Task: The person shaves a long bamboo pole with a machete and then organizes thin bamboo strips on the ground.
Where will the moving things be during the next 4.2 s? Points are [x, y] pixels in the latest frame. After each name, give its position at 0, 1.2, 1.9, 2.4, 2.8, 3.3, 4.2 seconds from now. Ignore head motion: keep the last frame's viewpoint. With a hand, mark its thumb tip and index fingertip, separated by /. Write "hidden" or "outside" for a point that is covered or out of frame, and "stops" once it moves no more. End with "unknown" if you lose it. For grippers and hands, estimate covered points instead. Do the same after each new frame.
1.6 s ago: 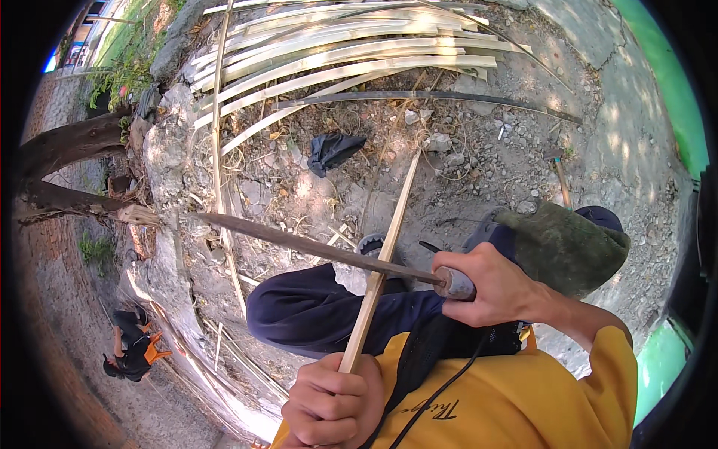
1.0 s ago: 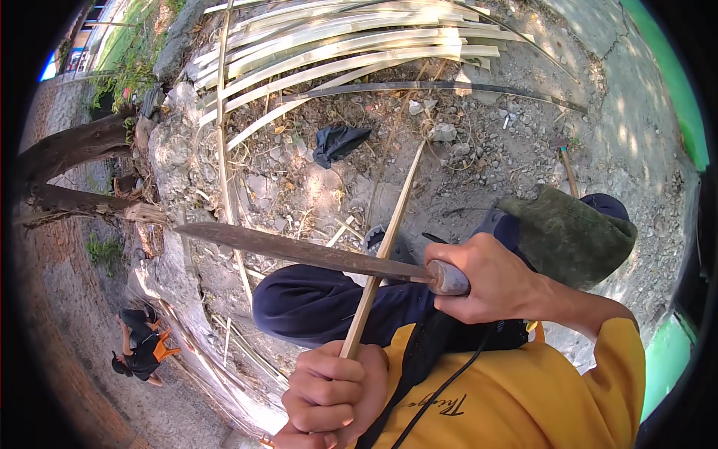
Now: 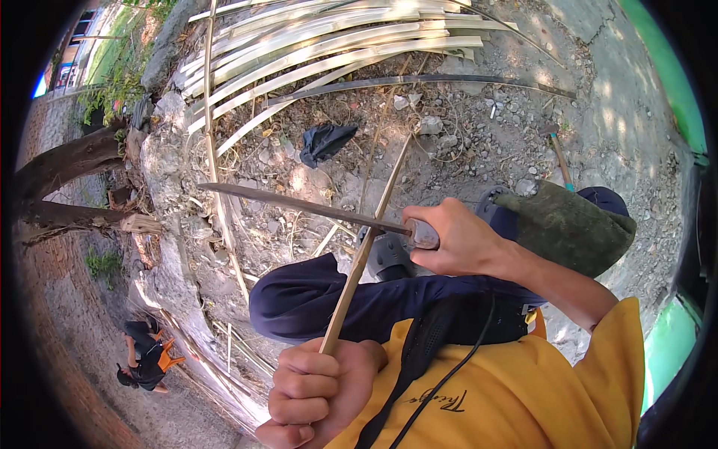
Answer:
rusty machete with wooden handle: [331, 212] [381, 148] [392, 126] [391, 135] [398, 136] [348, 83] [332, 36]
long split bamboo pole: [361, 258] [348, 248] [313, 262] [312, 285] [310, 295] [213, 272] [134, 111]
left hand: outside/[308, 437] outside/[272, 416] [219, 421]/[231, 375] [208, 447]/[224, 413] outside/[213, 442] [120, 419]/[129, 394] unknown
right hand: [419, 254]/[417, 234] [424, 179]/[424, 167] [425, 158]/[429, 152] [423, 164]/[424, 155] [427, 169]/[430, 160] [403, 129]/[408, 116] [371, 164]/[374, 140]

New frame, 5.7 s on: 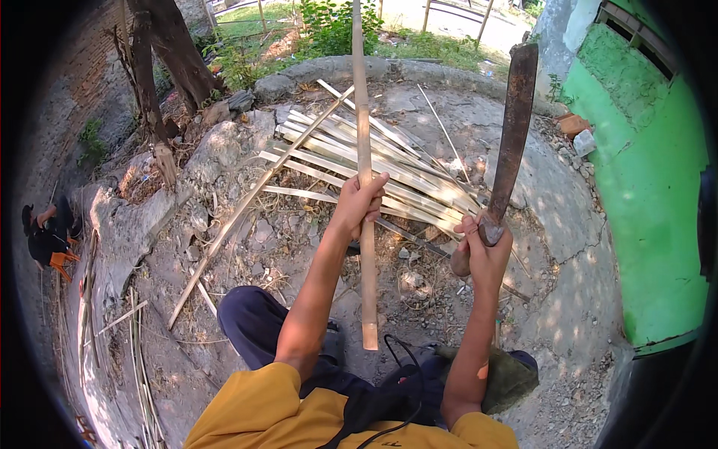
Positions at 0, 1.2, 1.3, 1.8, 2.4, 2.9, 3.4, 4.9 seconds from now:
rusty machete with wooden handle: [507, 163] [396, 270] [396, 272] [395, 273] [378, 283] [401, 239] [388, 242] [392, 233]
long split bamboo pole: [365, 163] [415, 251] [415, 257] [413, 257] [409, 262] [412, 262] [402, 257] [389, 245]
left hand: [386, 171]/[375, 185] [401, 305]/[393, 310] [397, 310]/[397, 318] [381, 302]/[386, 306] [384, 290]/[386, 299] [384, 294]/[384, 311] [377, 285]/[379, 303] [361, 292]/[348, 305]
right hand: [467, 211]/[471, 220] [435, 292]/[440, 281] [430, 299]/[435, 288] [429, 301]/[434, 290] [417, 301]/[424, 288] [423, 281]/[431, 272] [415, 274]/[423, 265] [420, 263]/[427, 255]

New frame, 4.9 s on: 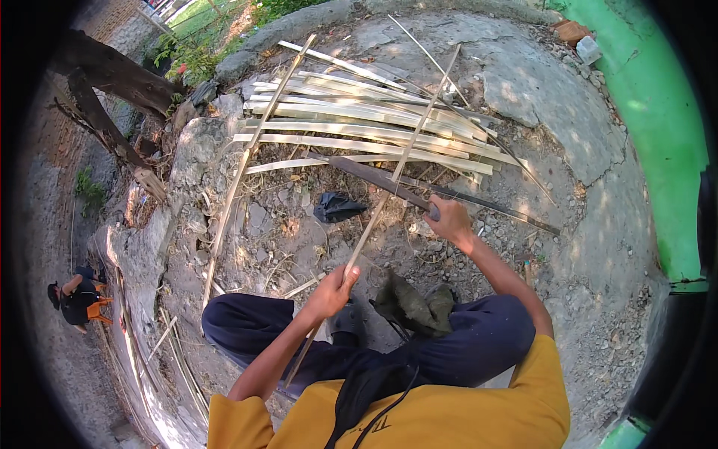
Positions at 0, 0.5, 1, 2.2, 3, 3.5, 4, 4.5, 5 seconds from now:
rusty machete with wooden handle: [387, 185] [406, 149] [404, 144] [404, 163] [366, 250] [368, 243] [369, 239] [352, 264] [355, 246]
long split bamboo pole: [381, 204] [371, 208] [354, 222] [389, 206] [382, 223] [385, 233] [370, 240] [383, 230] [386, 226]
left hand: [358, 266]/[351, 280] [327, 300]/[318, 307] [301, 325]/[289, 336] [370, 281]/[357, 288] [365, 276]/[362, 274] [354, 308]/[352, 285] [357, 318]/[348, 324] [372, 275]/[370, 281] [375, 284]/[371, 283]
right hand: [426, 213]/[433, 202] [438, 180]/[446, 171] [434, 178]/[440, 167] [434, 189]/[440, 177] [414, 263]/[419, 250] [415, 264]/[419, 250] [414, 266]/[418, 251] [402, 277]/[406, 261] [403, 261]/[407, 248]

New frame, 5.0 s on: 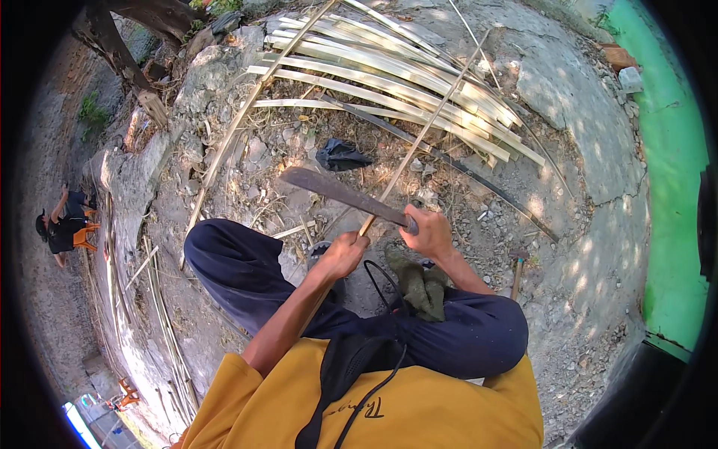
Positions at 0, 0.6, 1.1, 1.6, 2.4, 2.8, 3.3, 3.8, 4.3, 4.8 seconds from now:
rusty machete with wooden handle: [353, 199] [377, 162] [373, 165] [403, 137] [420, 121] [364, 191] [352, 213] [351, 212] [371, 175] [383, 155]
long split bamboo pole: [390, 185] [388, 189] [386, 185] [378, 186] [384, 176] [384, 178] [382, 185] [389, 183] [382, 193] [379, 194]
left hand: [366, 243]/[362, 241] [358, 247]/[354, 261] [349, 254]/[342, 269] [329, 279]/[323, 291] [310, 297]/[302, 302] [349, 240]/[335, 248] [361, 234]/[351, 242] [358, 238]/[356, 245] [351, 254]/[339, 264] [344, 262]/[333, 269]
right hand: [400, 226]/[407, 213] [414, 200]/[423, 189] [415, 201]/[422, 187] [432, 176]/[439, 164] [446, 159]/[452, 149] [411, 222]/[417, 207] [404, 233]/[408, 216] [408, 229]/[412, 212] [413, 204]/[420, 191] [417, 193]/[424, 182]

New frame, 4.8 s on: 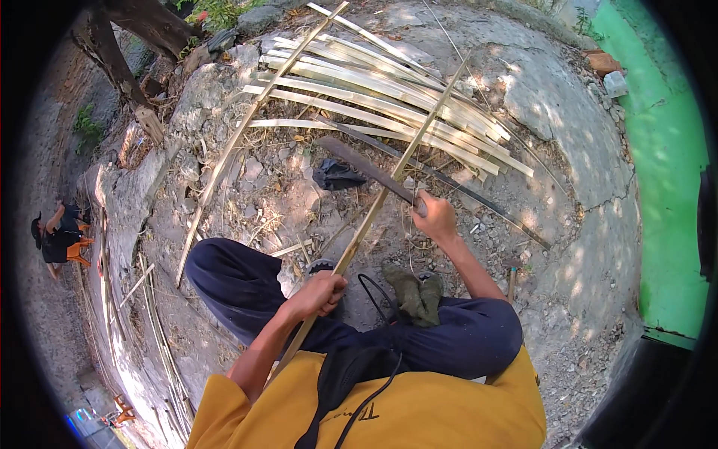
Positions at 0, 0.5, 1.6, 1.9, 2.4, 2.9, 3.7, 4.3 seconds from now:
rusty machete with wooden handle: [376, 173] [393, 150] [405, 161] [396, 166] [376, 193] [386, 173] [408, 146] [412, 132]
long split bamboo pole: [374, 211] [375, 208] [384, 202] [383, 200] [385, 195] [381, 207] [389, 206] [381, 201]
left hand: [343, 278]/[331, 285] [338, 285]/[328, 299] [328, 312]/[323, 278] [369, 250]/[357, 226] [375, 231]/[367, 235] [361, 253]/[354, 264] [356, 272]/[351, 283] [337, 290]/[333, 296]
right hand: [410, 209]/[416, 198] [420, 193]/[426, 181] [430, 198]/[437, 191] [424, 201]/[430, 196] [415, 225]/[421, 213] [423, 206]/[426, 194] [435, 184]/[436, 172] [441, 169]/[441, 159]

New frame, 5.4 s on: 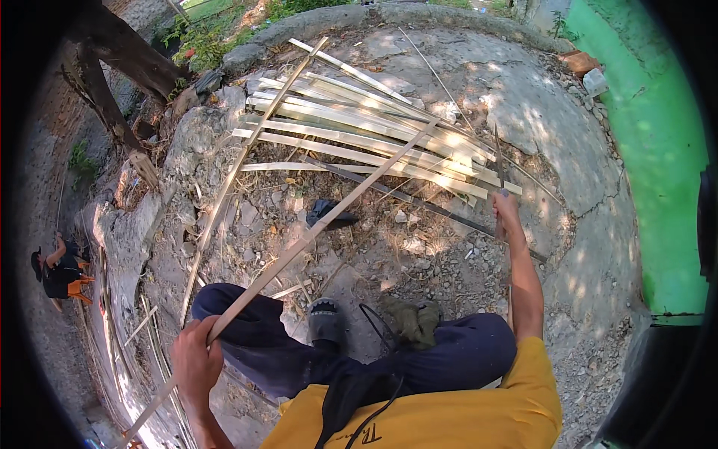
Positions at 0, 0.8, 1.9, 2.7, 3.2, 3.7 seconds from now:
rusty machete with wooden handle: [499, 159] [515, 251] [435, 161] [510, 148] [493, 203] [433, 225]
long split bamboo pole: [303, 242] [282, 220] [297, 223] [344, 139] [367, 125] [290, 155]
left hand: [211, 337]/[213, 320] [134, 325]/[119, 317] unknown
right hand: [493, 193]/[495, 199] [505, 288]/[512, 291] [411, 223]/[425, 218] [496, 216]/[500, 220] [504, 364]/[504, 352] [443, 362]/[458, 383]

